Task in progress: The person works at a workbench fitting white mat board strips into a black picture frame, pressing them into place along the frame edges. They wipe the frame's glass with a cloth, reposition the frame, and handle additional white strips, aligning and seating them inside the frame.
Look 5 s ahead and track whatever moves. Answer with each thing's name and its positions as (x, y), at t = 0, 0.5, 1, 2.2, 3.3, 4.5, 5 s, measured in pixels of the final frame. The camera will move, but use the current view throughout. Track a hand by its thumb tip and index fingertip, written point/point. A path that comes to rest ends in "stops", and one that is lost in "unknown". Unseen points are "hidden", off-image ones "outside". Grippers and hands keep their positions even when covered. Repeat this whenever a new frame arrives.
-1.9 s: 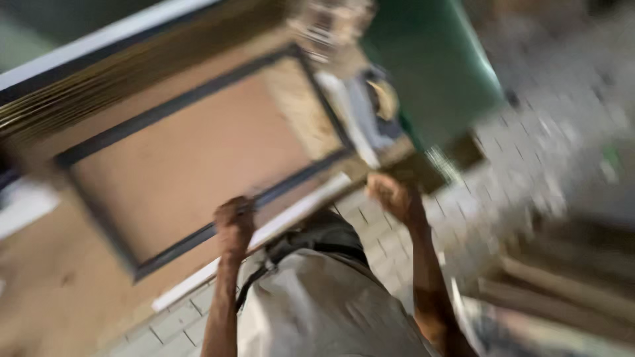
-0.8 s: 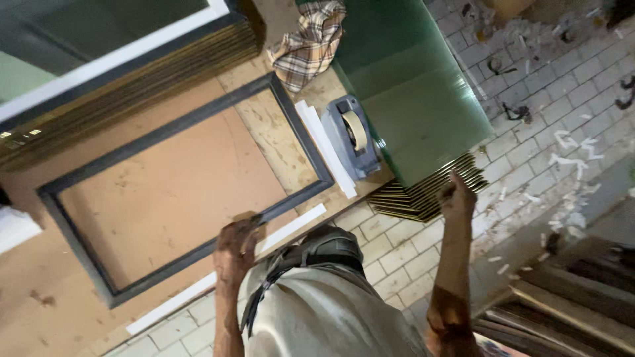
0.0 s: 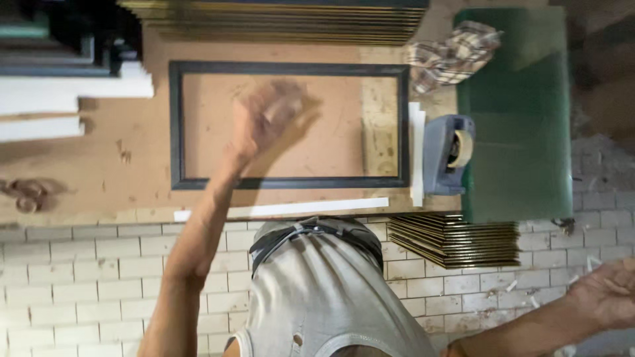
clear glass pane: (437, 188) (297, 134) (294, 124) (296, 125) (280, 127) stops
left hand: (300, 105)/(304, 86) (171, 124)/(166, 113) (203, 141)/(179, 130) (208, 149)/(187, 134) (204, 151)/(180, 136) (209, 157)/(183, 143) (207, 159)/(183, 144)
right hand: outside/(632, 298) (453, 158)/(457, 159) (404, 138)/(411, 122) (409, 141)/(417, 126) (398, 169)/(412, 141) (397, 86)/(415, 72) (401, 73)/(401, 77)

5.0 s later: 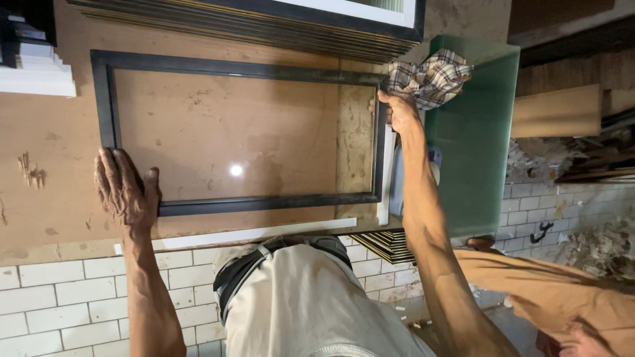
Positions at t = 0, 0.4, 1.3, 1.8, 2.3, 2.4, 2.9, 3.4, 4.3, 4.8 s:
plaid cloth: (430, 79) (430, 79) (430, 79) (429, 79) (419, 82) (408, 92) (298, 130) (248, 168) (354, 199) (324, 94)
left hand: (153, 170)/(118, 152) (137, 166)/(101, 154) (107, 151)/(93, 142) (110, 171)/(105, 161) (113, 168)/(101, 161) (114, 172)/(98, 163) (133, 138)/(106, 119) (114, 150)/(85, 133) (102, 159)/(79, 139) (121, 156)/(102, 132)
right hand: (374, 87)/(374, 90) (380, 87)/(375, 85) (367, 108)/(376, 100) (388, 81)/(406, 76) (433, 70)/(438, 55) (398, 110)/(400, 94) (281, 137)/(295, 120) (222, 187)/(232, 163) (323, 210)/(354, 187) (298, 123)/(312, 79)

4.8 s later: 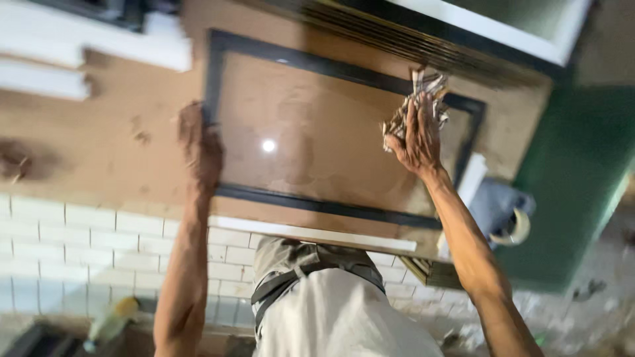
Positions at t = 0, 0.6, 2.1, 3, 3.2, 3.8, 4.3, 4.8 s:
black picture frame: (335, 131) (335, 131) (338, 146) (338, 171) stops
clear glass pane: (335, 131) (335, 131) (338, 146) (338, 171) stops
plaid cloth: (417, 107) (220, 125) (534, 122) stops
long white mat strip: (313, 234) (313, 234) (313, 234) (313, 234) (301, 227) (300, 228) (303, 230) (311, 221)
left hand: (209, 128)/(198, 103) (201, 132)/(184, 103) (198, 154)/(185, 145) (259, 207)/(258, 194) (274, 237)/(279, 218) (273, 229)/(279, 216) (279, 232)/(285, 221) (281, 225)/(284, 209)
right hand: (381, 132)/(411, 91) (219, 157)/(217, 122) (448, 139)/(460, 134) (399, 236)/(404, 224) (394, 243)/(400, 232) (401, 245)/(406, 235) (401, 248)/(405, 240) (406, 251)/(407, 234)

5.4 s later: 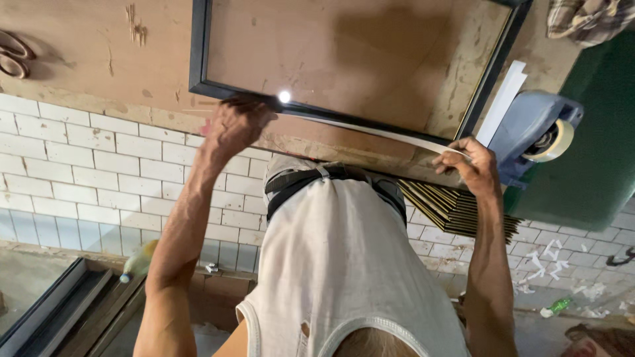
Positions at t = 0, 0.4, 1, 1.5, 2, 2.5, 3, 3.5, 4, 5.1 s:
long white mat strip: (332, 123) (348, 99) (331, 101) (326, 103) (323, 107) (330, 105) stops
left hand: (268, 112)/(273, 115) (258, 89)/(264, 83) (242, 92)/(232, 86) (236, 95)/(226, 84) (227, 94)/(215, 75) (238, 99)/(222, 78) (208, 60)/(194, 46) outside (170, 79)/(162, 68) outside
right hand: (450, 154)/(447, 153) (467, 138)/(466, 127) (453, 124)/(450, 117) (443, 128)/(445, 119) (448, 141)/(450, 133) (452, 139)/(460, 130) (400, 96)/(402, 86) outside outside outside

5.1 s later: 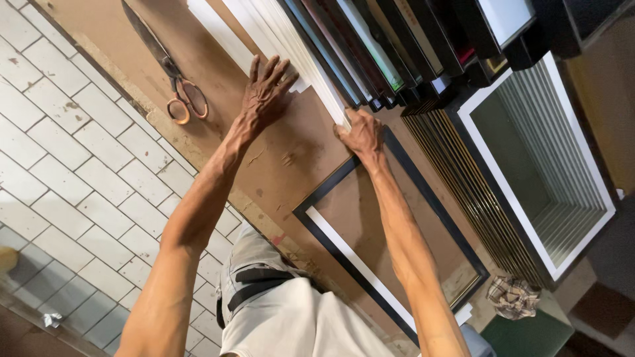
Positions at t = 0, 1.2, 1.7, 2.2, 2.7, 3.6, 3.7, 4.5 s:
long white mat strip: (308, 60) (286, 56) (296, 108) (317, 170) outside (353, 298) (351, 295) (358, 295)
left hand: (297, 91)/(301, 69) (307, 90)/(317, 85) (292, 92)/(305, 82) (293, 131)/(306, 115) (462, 321)/(484, 312) (293, 247)/(308, 244) (297, 247)/(309, 243) (317, 257)/(334, 254)
right hand: (337, 121)/(347, 119) (331, 135)/(337, 132) (352, 212)/(355, 205) (366, 283)/(370, 273) (429, 350)/(445, 306) (382, 330)/(378, 327) (373, 332)/(369, 328) (351, 304)/(352, 295)

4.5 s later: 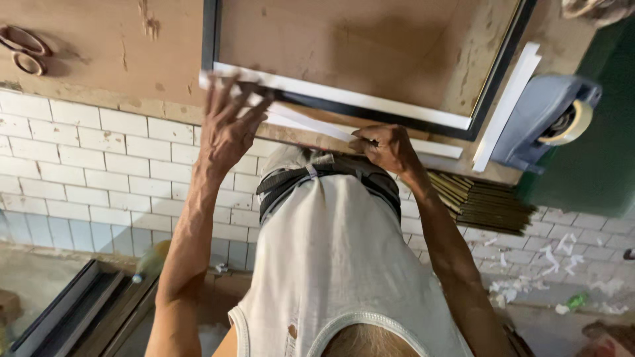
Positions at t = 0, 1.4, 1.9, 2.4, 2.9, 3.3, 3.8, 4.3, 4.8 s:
long white mat strip: (308, 121) outside outside outside outside outside stops
short white mat strip: (507, 107) (507, 107) (507, 107) (507, 107) (507, 107) (504, 109) (502, 108) (503, 117) (490, 61)
left hand: (263, 114)/(271, 98) outside outside outside outside outside outside (426, 76)/(440, 42) (478, 37)/outside
right hand: (353, 141)/(353, 132) (427, 6)/(422, 10) (432, 22)/outside (439, 22)/outside (467, 72)/(488, 56) (467, 163)/(482, 163) (456, 158)/(475, 160) (457, 165)/(455, 169) (443, 129)/(441, 128)

